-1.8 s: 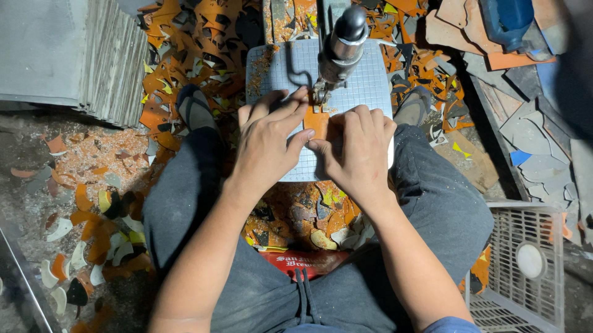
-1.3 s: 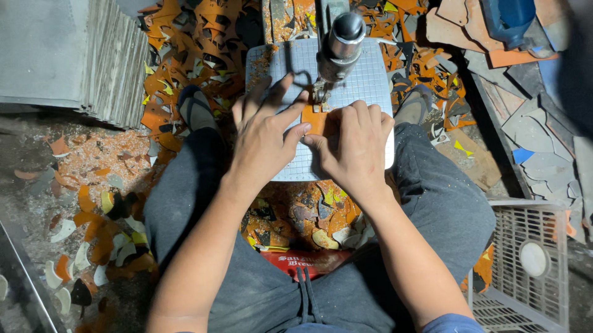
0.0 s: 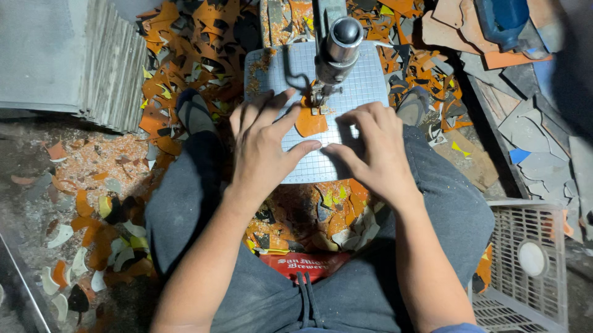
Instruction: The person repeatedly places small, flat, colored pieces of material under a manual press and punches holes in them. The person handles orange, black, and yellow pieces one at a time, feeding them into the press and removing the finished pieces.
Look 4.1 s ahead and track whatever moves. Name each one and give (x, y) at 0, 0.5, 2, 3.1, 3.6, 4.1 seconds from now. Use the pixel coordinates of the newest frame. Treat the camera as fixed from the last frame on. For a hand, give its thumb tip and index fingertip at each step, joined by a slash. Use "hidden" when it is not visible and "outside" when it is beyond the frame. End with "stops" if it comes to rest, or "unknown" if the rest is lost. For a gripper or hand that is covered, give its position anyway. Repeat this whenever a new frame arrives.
orange flat piece: (310, 119) (309, 115) (306, 103) (306, 92) (306, 84) (302, 50)
left hand: (312, 142)/(296, 111) (314, 132)/(299, 109) (311, 121)/(298, 96) (309, 106)/(301, 91) (310, 100)/(304, 91) (286, 62)/(288, 55)
right hand: (329, 149)/(347, 120) (342, 128)/(343, 102) (341, 110)/(333, 94) (344, 108)/(337, 92) (343, 102)/(339, 88) (339, 102)/(339, 88)

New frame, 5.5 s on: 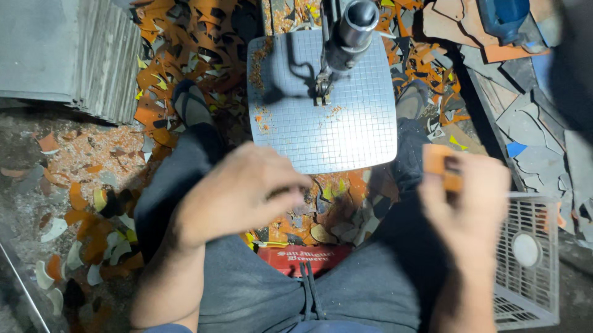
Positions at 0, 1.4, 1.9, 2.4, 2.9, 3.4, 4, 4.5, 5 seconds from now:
yellow curved flat piece: (322, 235) (328, 240) (350, 153) (354, 131) (343, 137) (336, 128) (334, 124) stops
left hand: (299, 201)/(302, 184) (332, 238)/(332, 230) (329, 144)/(332, 130) (335, 153)/(334, 135) (318, 143)/(316, 126) (330, 146)/(311, 109) (330, 142)/(311, 103) (330, 139)/(311, 99) (329, 137)/(311, 97)
right hand: (432, 175)/(450, 161) (354, 211)/(352, 200) (355, 157)/(358, 148) (342, 164)/(340, 138) (345, 156)/(358, 127) (346, 152)/(361, 125) (340, 150)/(359, 125) (338, 147)/(360, 125) (336, 144)/(360, 124)

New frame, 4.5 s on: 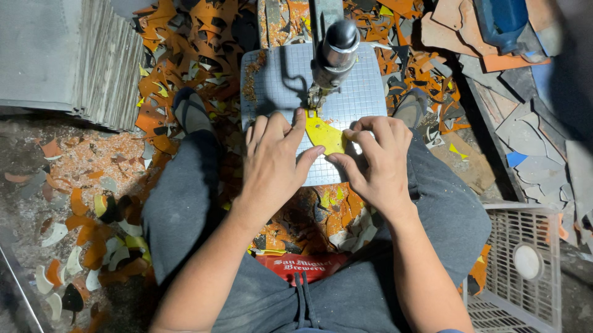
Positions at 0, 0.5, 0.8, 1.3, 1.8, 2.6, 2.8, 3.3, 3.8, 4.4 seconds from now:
yellow curved flat piece: (323, 134) (323, 132) (320, 132) (317, 130) (314, 128) (310, 122) (309, 120) (307, 122) (305, 118) (304, 114)
left hand: (320, 151)/(302, 111) (320, 148)/(302, 109) (316, 149)/(303, 109) (307, 143)/(302, 104) (304, 137)/(300, 115) (297, 124)/(302, 97) (296, 121)/(302, 94) (312, 143)/(295, 107) (311, 136)/(298, 106) (311, 132)/(299, 102)
right hand: (328, 158)/(350, 137) (327, 155)/(350, 136) (324, 156)/(348, 137) (315, 154)/(341, 139) (309, 149)/(338, 133) (300, 142)/(326, 136) (297, 139)/(323, 132) (315, 152)/(328, 124) (316, 159)/(319, 132) (345, 133)/(345, 99)

